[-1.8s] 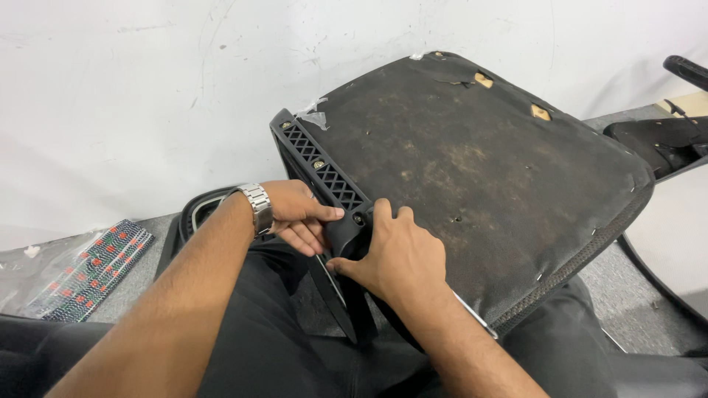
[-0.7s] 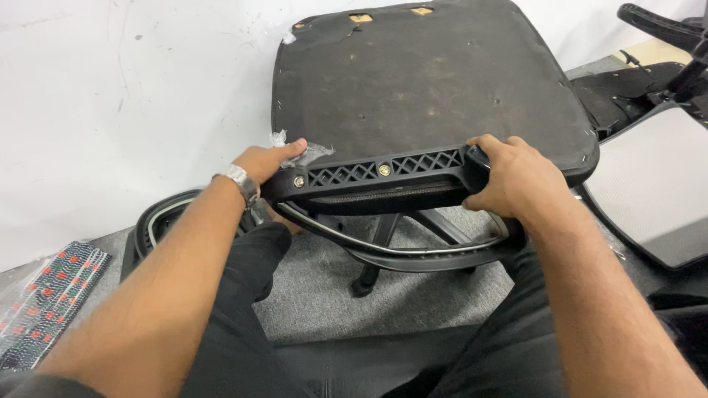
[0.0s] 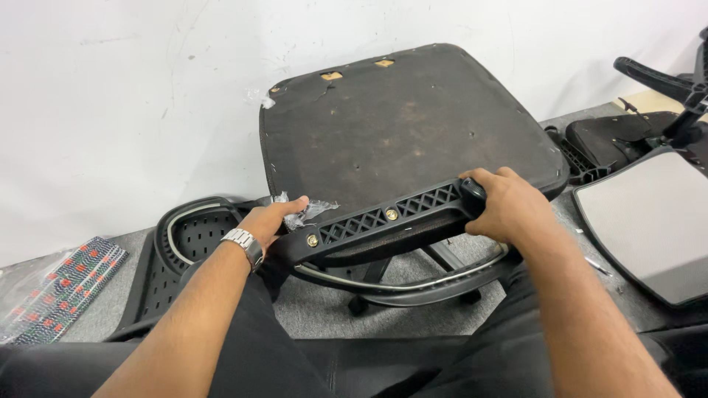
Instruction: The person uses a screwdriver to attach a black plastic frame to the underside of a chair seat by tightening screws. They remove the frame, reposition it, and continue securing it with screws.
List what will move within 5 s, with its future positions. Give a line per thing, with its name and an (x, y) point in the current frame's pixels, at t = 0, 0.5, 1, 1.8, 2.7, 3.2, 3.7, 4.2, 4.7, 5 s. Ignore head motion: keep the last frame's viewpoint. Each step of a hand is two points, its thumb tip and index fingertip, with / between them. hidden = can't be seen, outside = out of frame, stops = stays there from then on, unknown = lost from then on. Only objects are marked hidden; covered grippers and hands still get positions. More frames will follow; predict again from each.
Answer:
black chair seat: (404, 138) (402, 147) (392, 153) (401, 144) (380, 151) (366, 156) (390, 145) (387, 157) (386, 142) (382, 141)
black plastic armrest frame: (387, 221) (379, 216) (367, 223) (372, 215) (376, 214) (368, 221) (369, 220) (362, 217) (356, 190) (352, 193)
black-handled screwdriver: (473, 192) (461, 196) (450, 202) (462, 201) (398, 141) (370, 135) (356, 136) (367, 132) (376, 119) (381, 115)
left hand: (304, 200)/(290, 214) (301, 191)/(279, 209) (289, 193)/(276, 218) (294, 178)/(276, 196) (369, 226)/(363, 200) (350, 204)/(362, 190) (350, 251)/(350, 198) (333, 254)/(339, 255) (328, 189)/(352, 200) (325, 191)/(350, 205)
right hand: (472, 231)/(464, 175) (459, 233)/(455, 182) (453, 245)/(447, 194) (456, 240)/(466, 188) (377, 135)/(402, 108) (361, 142)/(376, 85) (340, 144)/(344, 86) (354, 127)/(363, 73) (368, 114)/(379, 65) (372, 110)/(385, 60)

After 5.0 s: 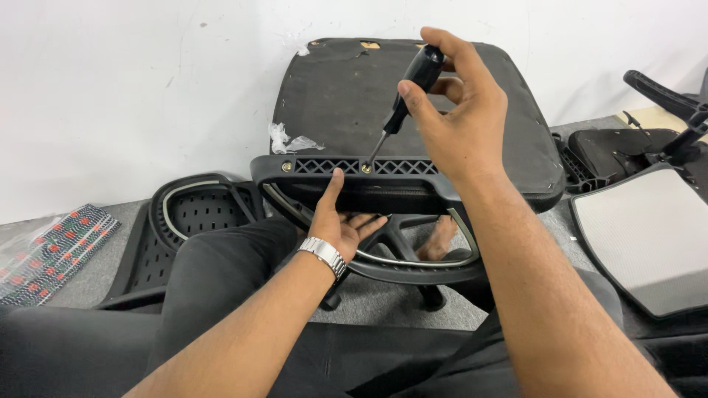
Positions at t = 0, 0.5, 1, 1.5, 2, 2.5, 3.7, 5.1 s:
black chair seat: (409, 119) (391, 135) (392, 136) (393, 138) (395, 136) (394, 138) stops
black plastic armrest frame: (365, 175) (350, 200) (351, 202) (351, 203) (365, 214) (358, 218) (358, 216) (365, 215)
black-handled screwdriver: (410, 93) (383, 112) (369, 111) (363, 103) (363, 106) (357, 113) (362, 113) (364, 113)
metal screw: (366, 168) (366, 168) (366, 168) (366, 168) (344, 201) (349, 206) stops
left hand: (339, 170)/(360, 188) (323, 197)/(337, 210) (327, 199)/(341, 214) (331, 218)/(312, 229) (360, 192)/(361, 177) (355, 253)/(345, 191) (356, 251)/(344, 190) (362, 214)/(355, 176)
right hand: (402, 87)/(422, 35) (361, 117)/(386, 49) (346, 107)/(357, 43) (350, 100)/(362, 41) (352, 100)/(366, 47) (341, 107)/(361, 55) (357, 94)/(366, 60) (358, 101)/(365, 56)

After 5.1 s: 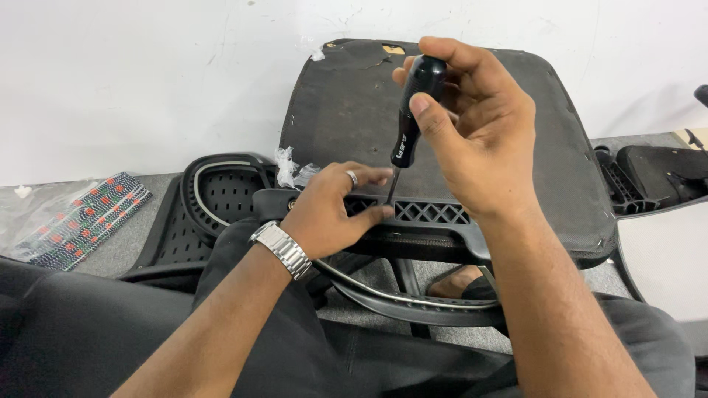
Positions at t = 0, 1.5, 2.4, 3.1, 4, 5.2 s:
black plastic armrest frame: (398, 221) (384, 219) stops
left hand: (394, 218)/(389, 177) (428, 160)/(415, 130) (419, 169)/(398, 155) (426, 157)/(411, 141) (423, 159)/(393, 142) (413, 191)/(391, 144)
right hand: (410, 98)/(424, 48) (405, 100)/(431, 51) (403, 113)/(427, 61) (408, 108)/(439, 60) (405, 107)/(438, 56) (418, 110)/(423, 58)

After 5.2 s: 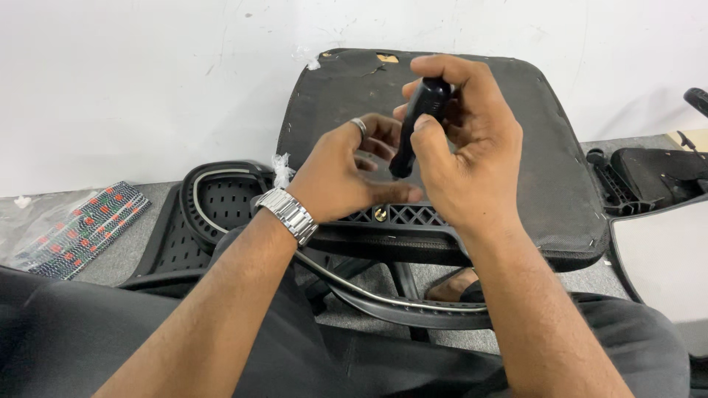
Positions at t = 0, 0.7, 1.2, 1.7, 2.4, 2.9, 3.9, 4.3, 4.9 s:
black chair seat: (437, 149) (439, 147) (443, 149) stops
black plastic armrest frame: (382, 222) (389, 223) (389, 222) (394, 226) (396, 227) (398, 227) (399, 224) stops
black-handled screwdriver: (417, 127) (432, 121) (426, 113) (436, 119) (435, 117) (427, 121) (432, 114) stops
left hand: (414, 196)/(393, 150) (378, 255)/(382, 200) (378, 254)/(381, 201) (386, 240)/(395, 204) (389, 221)/(391, 211) (394, 220)/(388, 210) (394, 215)/(386, 206) stops
right hand: (418, 118)/(422, 67) (420, 102)/(441, 57) (422, 113)/(446, 58) (416, 108)/(449, 63) (431, 108)/(459, 61) (409, 110)/(439, 66) (406, 106)/(453, 63) (406, 107)/(448, 60) (429, 108)/(451, 58)

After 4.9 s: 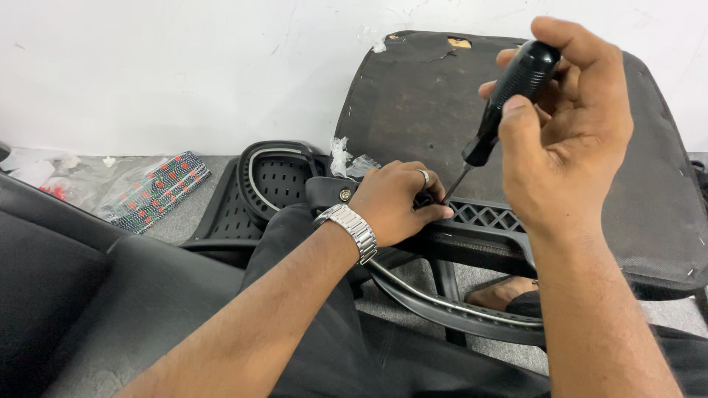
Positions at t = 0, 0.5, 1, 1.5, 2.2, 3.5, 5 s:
black chair seat: (518, 149) (517, 147) (515, 150) (517, 150) (521, 151) (524, 131) (524, 131)
black plastic armrest frame: (456, 222) (455, 221) (450, 223) (453, 224) (458, 221) (458, 203) (458, 203)
black-handled screwdriver: (507, 105) (508, 103) (505, 102) (504, 104) (508, 97) (589, 90) outside
metal screw: (445, 203) (444, 202) (441, 205) (445, 205) (448, 204) (448, 178) hidden
left hand: (450, 213)/(436, 202) (449, 210)/(436, 205) (443, 216)/(439, 205) (448, 218)/(441, 203) (448, 215)/(443, 205) (446, 185)/(442, 178) outside
right hand: (505, 101)/(540, 45) (480, 98)/(545, 42) (483, 96)/(536, 51) (484, 94)/(533, 45) (507, 93)/(545, 27) (559, 66)/(610, 10) outside

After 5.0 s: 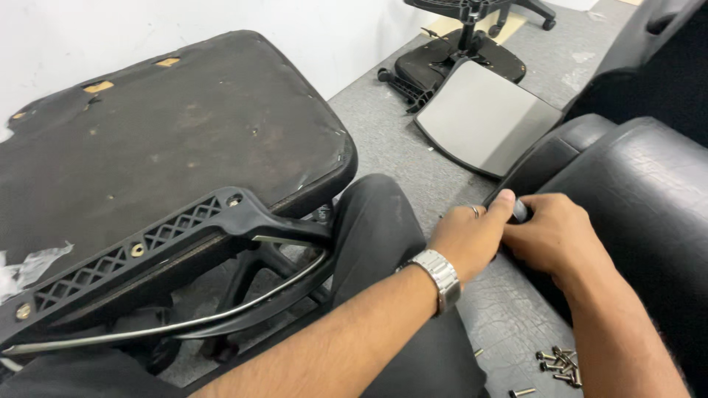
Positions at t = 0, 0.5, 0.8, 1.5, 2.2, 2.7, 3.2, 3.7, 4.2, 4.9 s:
black chair seat: (166, 155) (166, 155) (166, 155) (166, 155) (185, 162) (187, 159) (174, 168) (159, 171) (154, 174) (160, 174)
black plastic armrest frame: (142, 256) (142, 256) (142, 256) (142, 256) (155, 276) (187, 261) (180, 253) (157, 261) (162, 264) (164, 263)
black-handled screwdriver: (519, 210) (517, 294) (515, 296) (354, 174) (219, 235) (231, 200) (66, 187) (55, 204) (18, 220) outside
left hand: (509, 194)/(498, 243) (513, 262)/(511, 292) (513, 253)/(505, 281) (320, 171)/(336, 182) (17, 299)/(33, 299) (103, 283)/(72, 296) (149, 311)/(108, 278) (151, 303)/(122, 279) (148, 313)/(116, 282) (152, 312)/(117, 283)
right hand: (495, 224)/(511, 231) (513, 316)/(527, 309) (511, 318)/(532, 326) (329, 197)/(358, 195) (220, 255)/(206, 224) (223, 229)/(217, 189) (24, 194)/(36, 134) (20, 220)/(25, 162) (18, 238)/outside outside

